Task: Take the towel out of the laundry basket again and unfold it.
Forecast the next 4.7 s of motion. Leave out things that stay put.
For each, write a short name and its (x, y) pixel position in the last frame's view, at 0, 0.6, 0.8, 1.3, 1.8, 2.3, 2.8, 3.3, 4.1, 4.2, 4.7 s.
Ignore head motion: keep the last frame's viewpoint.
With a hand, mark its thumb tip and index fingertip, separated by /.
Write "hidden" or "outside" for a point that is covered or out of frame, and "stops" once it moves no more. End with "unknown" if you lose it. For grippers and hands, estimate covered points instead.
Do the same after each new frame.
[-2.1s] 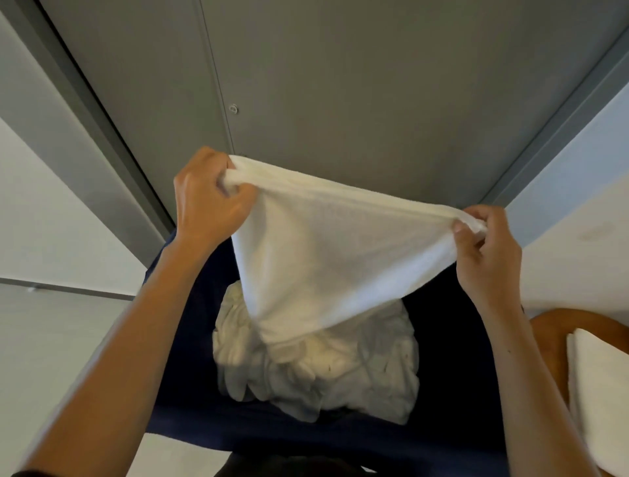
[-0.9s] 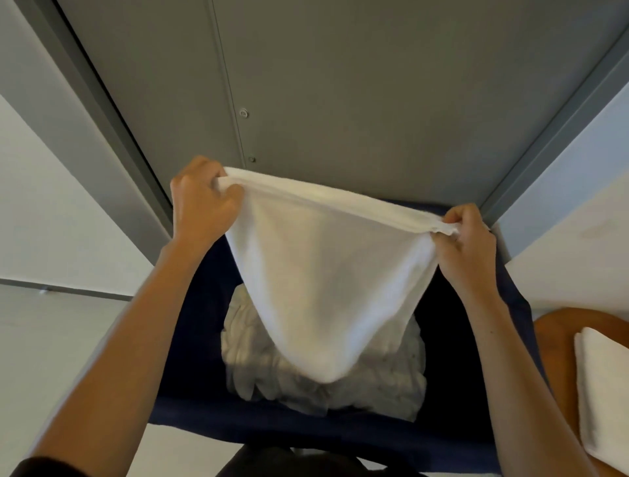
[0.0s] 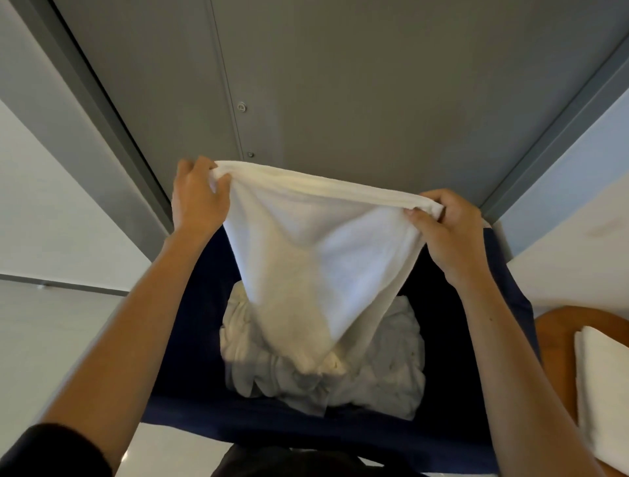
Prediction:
white towel: (319, 261) (355, 257) (359, 248) (372, 239) (378, 240) (380, 242) (376, 239) (369, 260) (376, 268) (366, 269) (315, 236)
left hand: (224, 173)/(212, 166) (341, 299)/(340, 309) (328, 278)/(327, 279) (337, 281)/(341, 284) (342, 285)/(343, 287) (320, 312)/(313, 300) (290, 332)/(290, 319) (308, 264)/(297, 243) (282, 245)/(286, 244) (255, 212)/(259, 212) (231, 164)/(222, 158)
right hand: (408, 206)/(410, 206) (398, 190)/(402, 192) (410, 184)/(413, 186) (426, 170)/(431, 172) (438, 175)/(442, 174) (448, 167)/(455, 163) (439, 167)/(449, 165) (422, 177)/(428, 174) (447, 188)/(452, 187) (455, 193)/(458, 190) (455, 186)/(458, 179)

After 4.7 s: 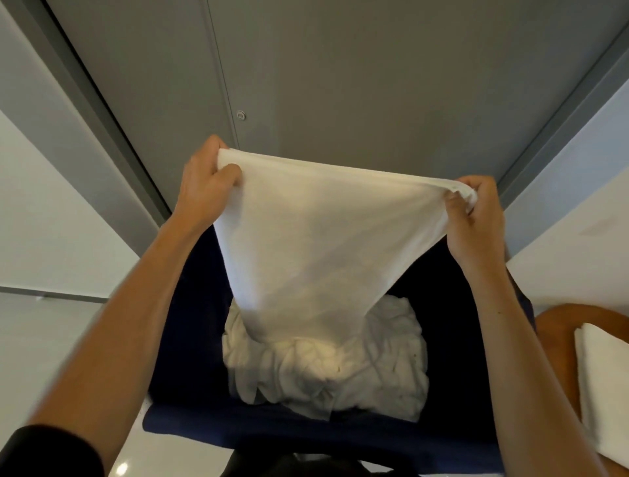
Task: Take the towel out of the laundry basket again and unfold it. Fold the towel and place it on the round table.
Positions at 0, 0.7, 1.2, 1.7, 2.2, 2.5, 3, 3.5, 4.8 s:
white towel: (319, 241) (353, 257) (455, 260) (628, 308) outside outside outside outside outside
left hand: (236, 173)/(227, 167) (268, 162)/(280, 158) (439, 137)/(432, 128) outside outside outside outside outside outside
right hand: (455, 189)/(457, 182) (489, 222)/(489, 214) outside outside outside outside outside outside outside

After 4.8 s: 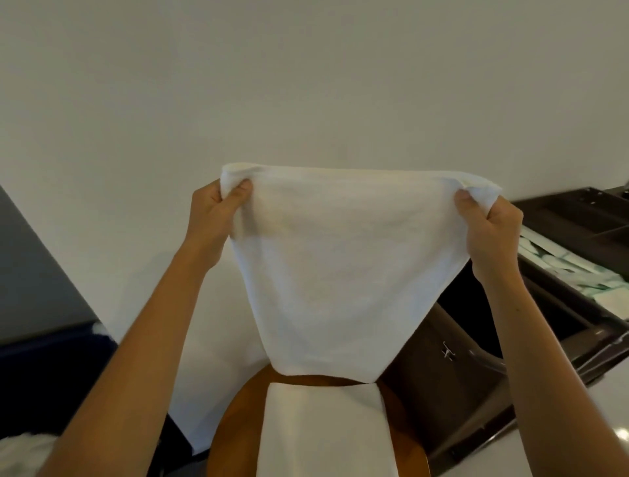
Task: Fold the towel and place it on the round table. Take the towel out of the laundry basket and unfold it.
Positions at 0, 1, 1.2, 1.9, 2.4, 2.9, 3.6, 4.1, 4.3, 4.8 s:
white towel: (339, 266) (342, 435) (338, 468) (333, 471) (313, 442) stops
left hand: (246, 182)/(253, 185) (252, 407)/(260, 401) (256, 424)/(260, 416) (268, 371)/(269, 383) (270, 429)/(272, 433) outside outside outside outside outside
right hand: (460, 192)/(461, 220) (437, 402)/(433, 404) (426, 422)/(425, 424) (386, 384)/(388, 388) (364, 419)/(362, 418) outside outside outside outside outside

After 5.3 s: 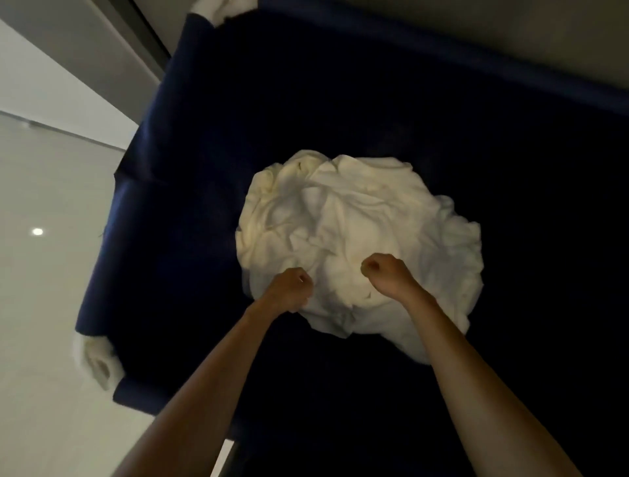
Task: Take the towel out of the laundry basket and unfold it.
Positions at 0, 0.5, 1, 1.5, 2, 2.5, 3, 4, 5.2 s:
white towel: hidden (338, 225) (345, 251) (455, 406) (577, 440) outside outside outside (570, 459)
left hand: (308, 282)/(312, 290) (278, 252)/(282, 257) (307, 265)/(308, 268) (456, 338)/(491, 310) (572, 345)/(561, 321) outside (591, 304)/(599, 316) outside outside
right hand: (364, 266)/(360, 268) (324, 211)/(329, 200) (354, 256)/(350, 254) (526, 376)/(512, 400) outside outside outside outside outside

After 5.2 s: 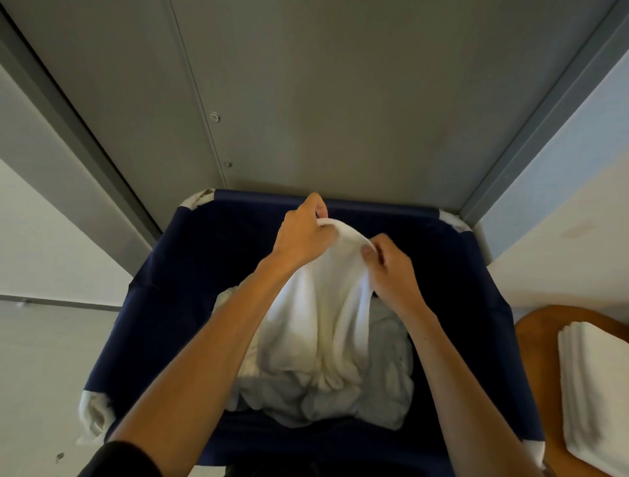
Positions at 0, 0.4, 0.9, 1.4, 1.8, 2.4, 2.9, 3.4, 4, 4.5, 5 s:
white towel: (322, 305) (323, 309) (321, 311) (316, 315) (315, 317) (322, 309) (336, 282) (317, 258) (342, 323) (316, 309) (319, 305)
left hand: (324, 227)/(325, 222) (322, 212)/(332, 208) (334, 228)/(347, 226) (349, 226)/(339, 231) (350, 231)/(338, 236) (346, 226)/(337, 227) (357, 162)/(350, 175) (274, 142)/(273, 144) (353, 258)/(360, 254) (323, 237)/(331, 230) (277, 238)/(279, 224)
right hand: (362, 246)/(363, 256) (360, 234)/(359, 246) (368, 254)/(357, 250) (344, 255)/(351, 256) (345, 262)/(350, 262) (358, 261)/(358, 264) (371, 248)/(375, 250) (370, 266)/(373, 262) (363, 255)/(360, 250) (360, 302)/(364, 309) (381, 287)/(380, 293)

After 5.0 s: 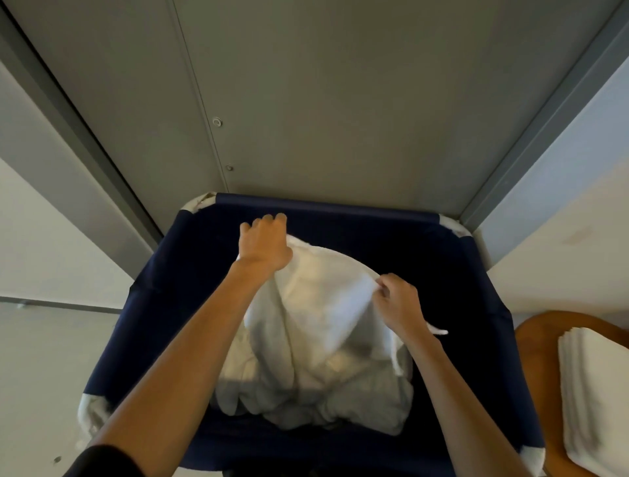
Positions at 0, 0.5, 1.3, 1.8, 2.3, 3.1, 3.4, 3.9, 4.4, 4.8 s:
white towel: (319, 310) (323, 335) (323, 334) (333, 329) (335, 335) (339, 340) (341, 332) (353, 333) (360, 325) (376, 317)
left hand: (277, 243)/(280, 229) (332, 284)/(336, 276) (355, 275)/(356, 283) (351, 271)/(352, 277) (357, 281)/(355, 289) (350, 303)/(343, 309) (340, 292)/(338, 294) (343, 303)/(335, 308) (333, 311)/(332, 309) (318, 288)/(319, 289)
right hand: (381, 291)/(380, 298) (351, 300)/(350, 294) (361, 280)/(358, 286) (371, 280)/(369, 282) (369, 282)/(377, 286) (392, 281)/(385, 280) (405, 281)/(398, 279) (415, 271)/(406, 263) (424, 255)/(423, 247) (485, 248)/(483, 240)

